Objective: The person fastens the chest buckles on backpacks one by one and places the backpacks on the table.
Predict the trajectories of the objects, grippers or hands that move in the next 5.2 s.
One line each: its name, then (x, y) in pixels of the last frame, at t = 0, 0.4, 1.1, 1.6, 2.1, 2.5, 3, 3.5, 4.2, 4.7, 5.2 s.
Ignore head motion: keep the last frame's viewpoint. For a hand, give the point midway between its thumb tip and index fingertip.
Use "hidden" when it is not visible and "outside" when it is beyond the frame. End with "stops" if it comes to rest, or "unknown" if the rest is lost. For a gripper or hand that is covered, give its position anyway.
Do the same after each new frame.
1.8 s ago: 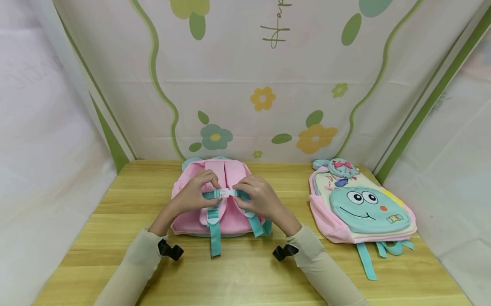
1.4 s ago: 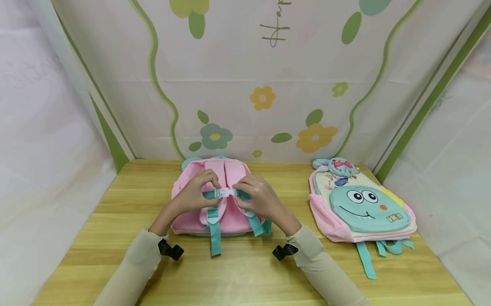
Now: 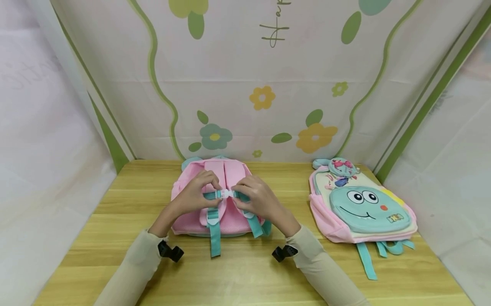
left hand: (219, 198) (219, 198) (218, 198) (218, 199) (219, 199) (219, 198) (220, 199) (220, 199) (221, 200) (213, 202) (213, 207)
right hand: (232, 196) (231, 196) (230, 197) (230, 197) (230, 197) (230, 197) (230, 198) (230, 198) (230, 198) (224, 201) (223, 206)

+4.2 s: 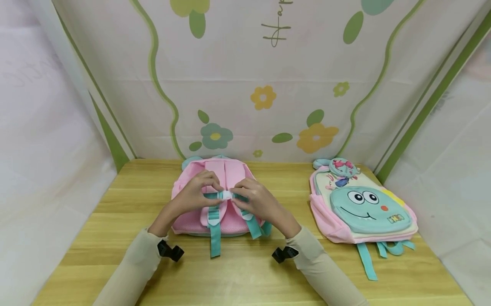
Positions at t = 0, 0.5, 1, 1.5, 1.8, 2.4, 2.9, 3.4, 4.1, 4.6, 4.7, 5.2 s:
left hand: (221, 200) (214, 202) (213, 207) (215, 210) (216, 211) (215, 212) (216, 211) (218, 210) (220, 206) (222, 204) (222, 203) (225, 193)
right hand: (231, 198) (225, 201) (223, 206) (225, 209) (225, 211) (224, 212) (225, 211) (225, 211) (225, 210) (226, 208) (227, 207) (238, 195)

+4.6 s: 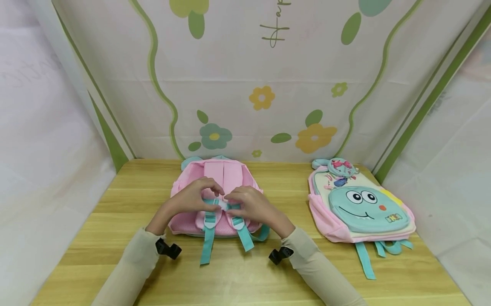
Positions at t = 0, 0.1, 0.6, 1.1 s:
left hand: (221, 204) (221, 203) (224, 192) (235, 184)
right hand: (225, 207) (226, 206) (237, 195) (255, 183)

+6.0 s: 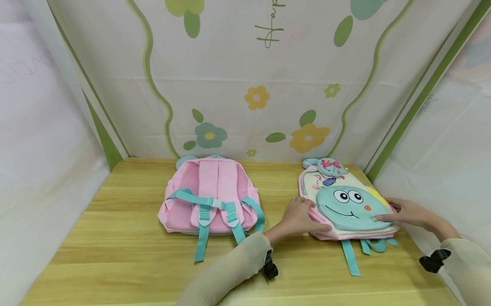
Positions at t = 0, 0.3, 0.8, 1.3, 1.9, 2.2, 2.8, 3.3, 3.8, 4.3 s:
pink backpack with teal cartoon face: (347, 201) (342, 200) (342, 201) (342, 200) (346, 193) (345, 190) (342, 185) (340, 181) (337, 178) (331, 178)
left hand: (325, 219) (320, 220) (319, 221) (318, 221) (315, 218) (313, 219) (311, 220) (311, 220) (318, 220) (325, 219)
right hand: (384, 209) (381, 208) (383, 212) (385, 207) (389, 186) (387, 177) (379, 169) (372, 165) (362, 158) (345, 156)

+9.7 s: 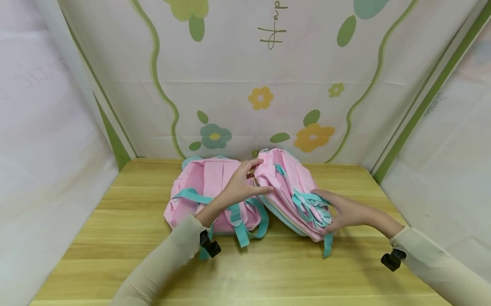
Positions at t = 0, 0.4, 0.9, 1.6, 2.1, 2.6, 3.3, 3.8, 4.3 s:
pink backpack with teal cartoon face: (292, 193) (297, 194) (302, 197) (305, 199) stops
left hand: (269, 175) (273, 185) (277, 198) (277, 207) (281, 207) (282, 212) (282, 211) (288, 204) (316, 196)
right hand: (319, 212) (329, 214) (339, 213) stops

